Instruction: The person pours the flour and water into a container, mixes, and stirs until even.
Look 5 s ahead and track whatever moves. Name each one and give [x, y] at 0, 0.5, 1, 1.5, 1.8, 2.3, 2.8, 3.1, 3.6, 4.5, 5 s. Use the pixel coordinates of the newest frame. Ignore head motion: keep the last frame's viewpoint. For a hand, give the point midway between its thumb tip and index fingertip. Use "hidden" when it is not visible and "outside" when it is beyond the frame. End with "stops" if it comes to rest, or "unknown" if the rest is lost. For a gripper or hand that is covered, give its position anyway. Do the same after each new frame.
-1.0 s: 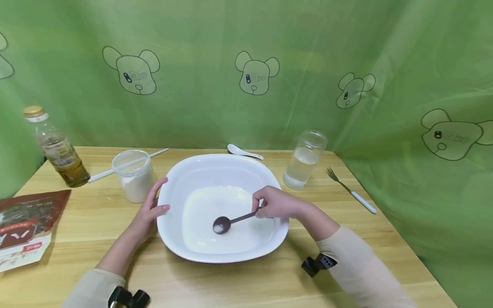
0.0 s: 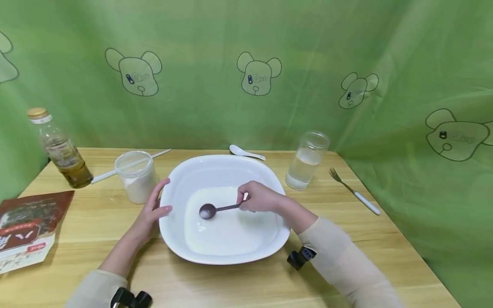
dark brown long-handled spoon: [223, 208] [258, 218] [241, 192] [224, 226] [258, 223] [250, 193] [220, 221] [251, 228] [255, 196] [247, 225] [257, 193]
right hand: [254, 206] [287, 209] [268, 190] [258, 217] [287, 214] [277, 191] [253, 213] [281, 216] [282, 191] [277, 215] [280, 191]

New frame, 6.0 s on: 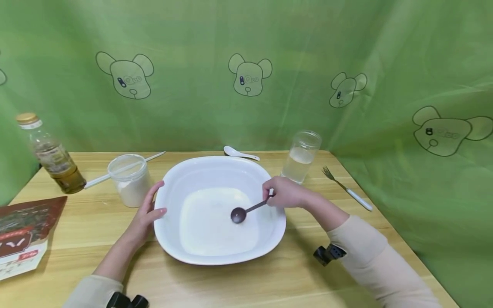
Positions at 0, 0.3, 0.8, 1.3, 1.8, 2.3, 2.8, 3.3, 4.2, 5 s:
dark brown long-handled spoon: [253, 208] [242, 194] [217, 219] [256, 209] [222, 198] [232, 226] [243, 199] [220, 212] [222, 196] [235, 191]
right hand: [278, 201] [267, 192] [248, 213] [284, 202] [251, 196] [262, 217] [268, 195] [249, 204] [248, 197] [259, 194]

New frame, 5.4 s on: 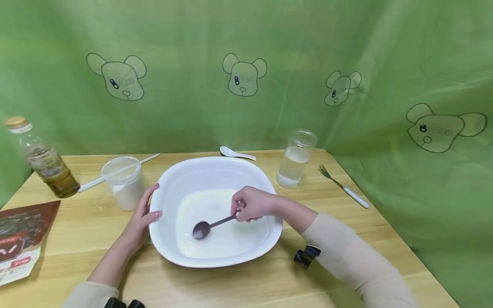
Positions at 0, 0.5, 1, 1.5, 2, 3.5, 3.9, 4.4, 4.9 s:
dark brown long-handled spoon: [218, 222] [242, 196] [220, 222] [246, 200] [213, 215] [234, 230] [251, 201] [214, 207] [247, 223]
right hand: [249, 215] [266, 195] [253, 214] [271, 198] [245, 210] [265, 218] [276, 196] [245, 205] [275, 211]

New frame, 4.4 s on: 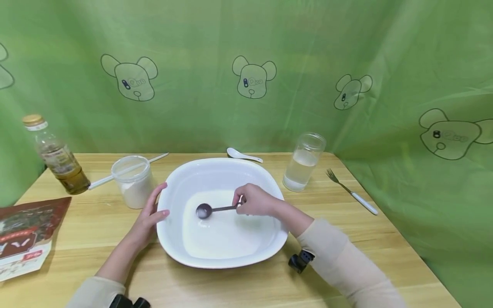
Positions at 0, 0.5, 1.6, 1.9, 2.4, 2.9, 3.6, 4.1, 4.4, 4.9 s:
dark brown long-handled spoon: [220, 209] [253, 226] [231, 229] [257, 215] [229, 197] [233, 230] [240, 195] [227, 222] [258, 214] [222, 198]
right hand: [251, 208] [282, 215] [263, 220] [284, 209] [257, 196] [265, 220] [266, 194] [258, 216] [284, 208] [250, 198]

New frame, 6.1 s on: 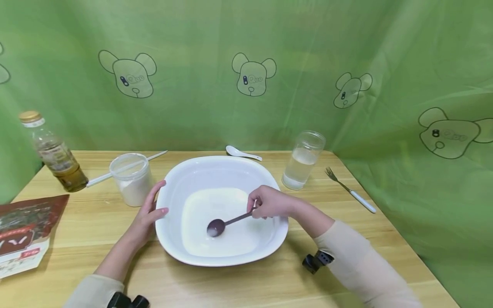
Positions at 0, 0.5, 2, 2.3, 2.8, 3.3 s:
dark brown long-handled spoon: [233, 220] [267, 209] [317, 178] [320, 189] [313, 201] [309, 203]
right hand: [265, 212] [291, 206] [352, 190] [353, 201] [343, 210] [337, 211]

